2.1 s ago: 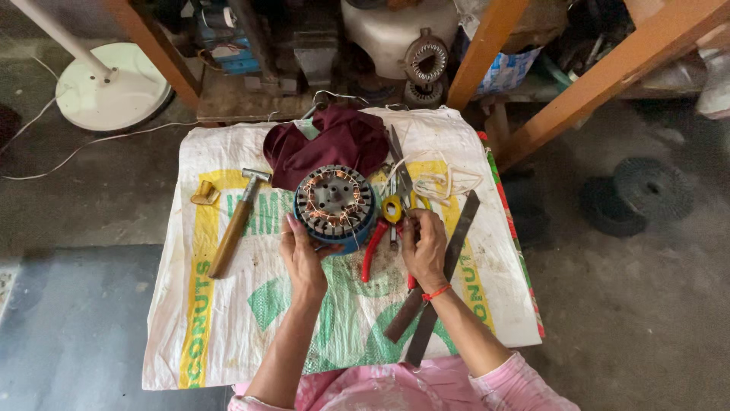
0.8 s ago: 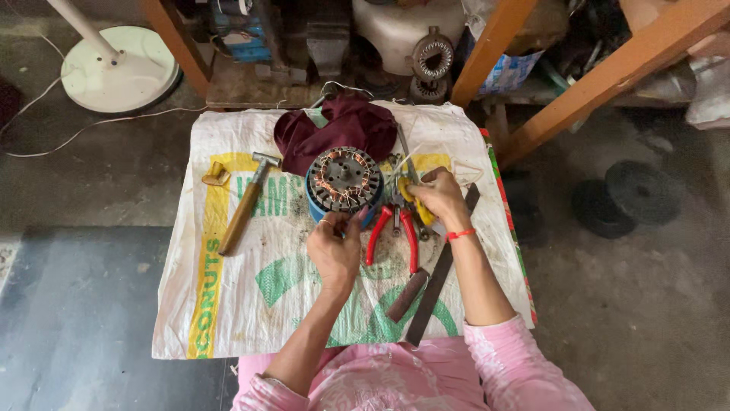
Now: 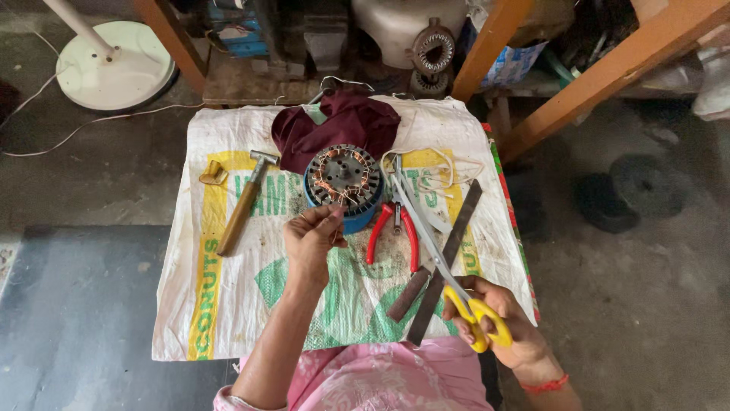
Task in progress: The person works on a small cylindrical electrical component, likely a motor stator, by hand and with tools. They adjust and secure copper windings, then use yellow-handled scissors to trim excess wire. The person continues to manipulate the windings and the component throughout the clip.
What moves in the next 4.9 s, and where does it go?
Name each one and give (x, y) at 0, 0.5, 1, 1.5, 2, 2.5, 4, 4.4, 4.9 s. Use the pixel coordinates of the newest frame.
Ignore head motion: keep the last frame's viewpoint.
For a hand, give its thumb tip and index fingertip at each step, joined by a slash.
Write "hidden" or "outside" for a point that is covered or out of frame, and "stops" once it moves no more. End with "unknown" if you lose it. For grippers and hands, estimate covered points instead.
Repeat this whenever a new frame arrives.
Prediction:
yellow-handled scissors: (447, 274) (411, 283) (394, 268) (374, 248) (369, 242) (367, 239) stops
left hand: (340, 211)/(341, 209) (325, 204)/(331, 207) (335, 203)/(338, 209) (335, 205)/(338, 210) (338, 210)/(341, 212) stops
right hand: (487, 318)/(450, 293) (471, 321)/(423, 306) (441, 300)/(403, 286) (418, 281)/(381, 265) (411, 273)/(372, 256) (411, 268)/(371, 255) (413, 261)/(364, 239) (407, 263)/(366, 242) (406, 263)/(365, 242)

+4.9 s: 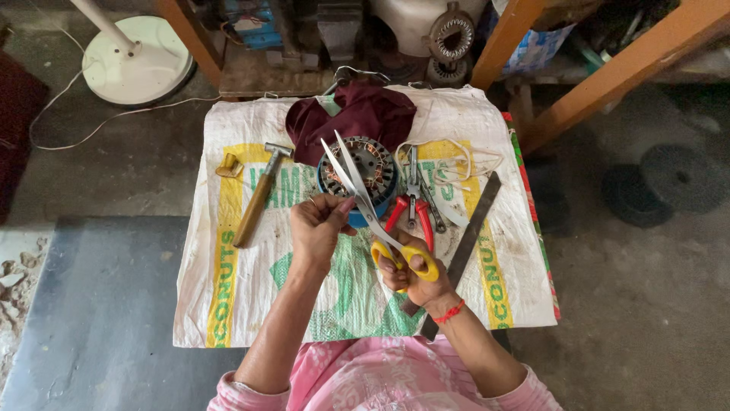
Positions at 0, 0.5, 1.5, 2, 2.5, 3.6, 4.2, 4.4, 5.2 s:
yellow-handled scissors: (376, 228) (377, 228) (428, 223) (430, 223) (425, 227) (438, 238) (420, 269) (417, 280) (398, 274)
left hand: (348, 205)/(351, 205) (350, 206)/(355, 204) (357, 194)/(352, 183) (356, 188)/(361, 176) (366, 196)/(352, 196) (352, 198)/(332, 185) (343, 191)/(343, 186) (342, 185)/(338, 188) (337, 187)/(335, 193)
right hand: (417, 258)/(377, 236) (424, 254)/(376, 232) (426, 254)/(437, 237) (425, 250)/(437, 233) (432, 267)/(439, 237) (449, 286)/(450, 242) (460, 317)/(428, 282) (463, 317)/(420, 297) (445, 307)/(407, 287)

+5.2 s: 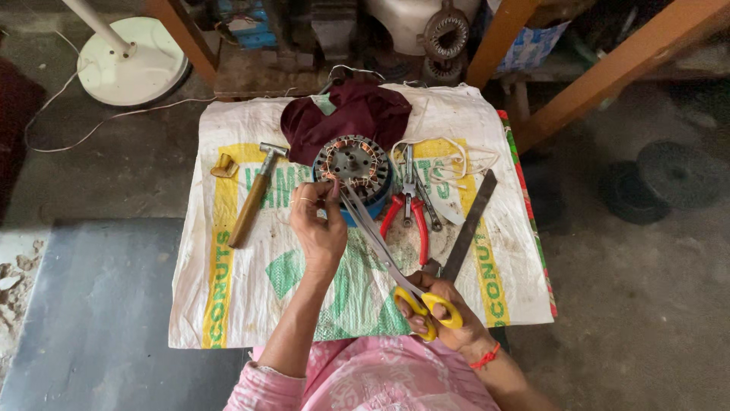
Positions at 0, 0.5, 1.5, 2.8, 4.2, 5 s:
yellow-handled scissors: (396, 274) (396, 266) (370, 230) (368, 228) (453, 203) (414, 249)
left hand: (335, 187)/(332, 193) (336, 191)/(333, 197) (338, 192)/(335, 199) (337, 191)/(333, 201) (288, 194)/(276, 184) (340, 185)/(342, 194)
right hand: (443, 307)/(405, 287) (439, 300)/(405, 281) (415, 257)/(372, 241) (411, 255)/(371, 239) (454, 245)/(454, 216) (436, 305)/(424, 267)

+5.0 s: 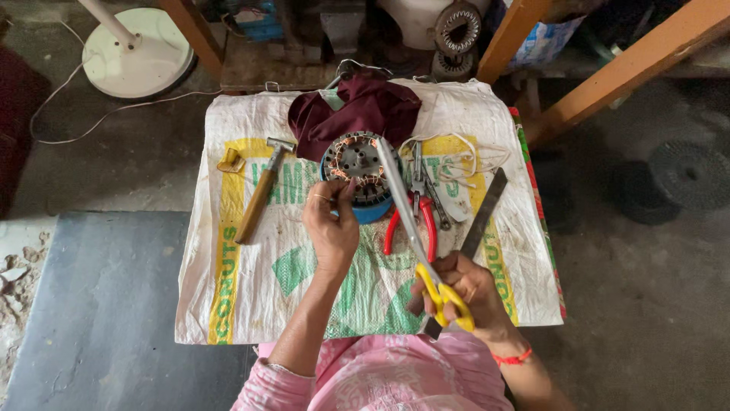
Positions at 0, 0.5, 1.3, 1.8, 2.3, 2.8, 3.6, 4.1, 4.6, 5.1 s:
yellow-handled scissors: (419, 251) (414, 293) (406, 277) (387, 249) (382, 242) (459, 183) (435, 196) stops
left hand: (343, 186)/(345, 194) (344, 180)/(339, 194) (344, 181)/(343, 194) (343, 184)/(342, 197) (342, 185)/(340, 198) (298, 191)/(279, 175) (371, 226)/(345, 172) (361, 211)/(349, 173) (358, 207)/(350, 172) (355, 206)/(353, 175)
right hand: (441, 308)/(428, 269) (460, 327)/(414, 310) (447, 312)/(406, 292) (424, 285)/(391, 264) (415, 283)/(388, 255) (444, 218)/(467, 197) (358, 213)/(355, 177) (362, 207)/(359, 189) (361, 206)/(359, 184) (363, 207)/(364, 184)

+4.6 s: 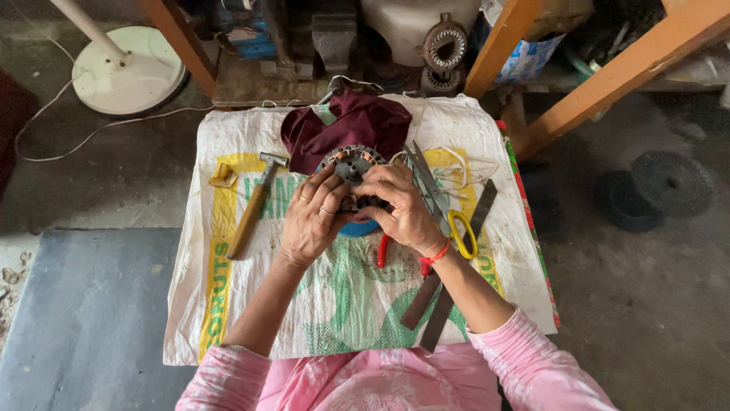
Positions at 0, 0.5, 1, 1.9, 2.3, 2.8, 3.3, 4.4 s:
left hand: (355, 216)/(347, 181) (352, 215)/(350, 184) (355, 214)/(349, 182) (351, 216)/(341, 168) (347, 213)/(348, 174) (343, 213)/(344, 180) (353, 225)/(327, 163) (312, 163)/(319, 164)
right hand: (358, 214)/(356, 193) (360, 215)/(361, 193) (358, 215)/(363, 195) (388, 219)/(376, 172) (393, 199)/(374, 181) (390, 201)/(377, 183) (384, 201)/(370, 164) (391, 145)/(387, 146)

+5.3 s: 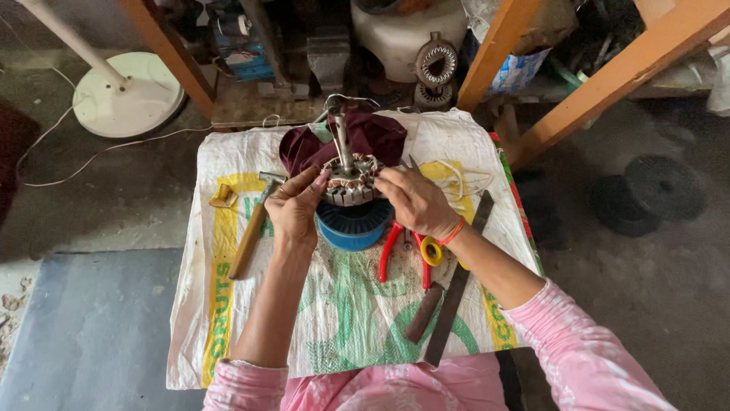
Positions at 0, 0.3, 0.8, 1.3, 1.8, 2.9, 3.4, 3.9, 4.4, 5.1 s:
copper-wound motor stator: (350, 179) (354, 190) (353, 196) (349, 195) (354, 199) (354, 219) (358, 222) (356, 223) stops
blue plastic spool: (352, 223) (352, 223) (352, 223) (352, 223) (352, 223) (243, 156) stops
left hand: (320, 182)/(313, 167) (330, 194)/(317, 174) (333, 208)/(319, 182) (300, 197)/(297, 184) (303, 220)/(295, 213) (214, 148)/(216, 152) (202, 164)/(207, 174) (313, 222)/(317, 212) (319, 219)/(317, 208) (327, 220)/(326, 214)
right hand: (391, 188)/(380, 180) (390, 207)/(384, 200) (395, 212)/(387, 204) (392, 180)/(401, 153) (347, 177)/(345, 169) (354, 210)/(349, 203) (355, 217)/(351, 205) (355, 204)/(346, 194) (360, 206)/(362, 189) (353, 214)/(360, 214)

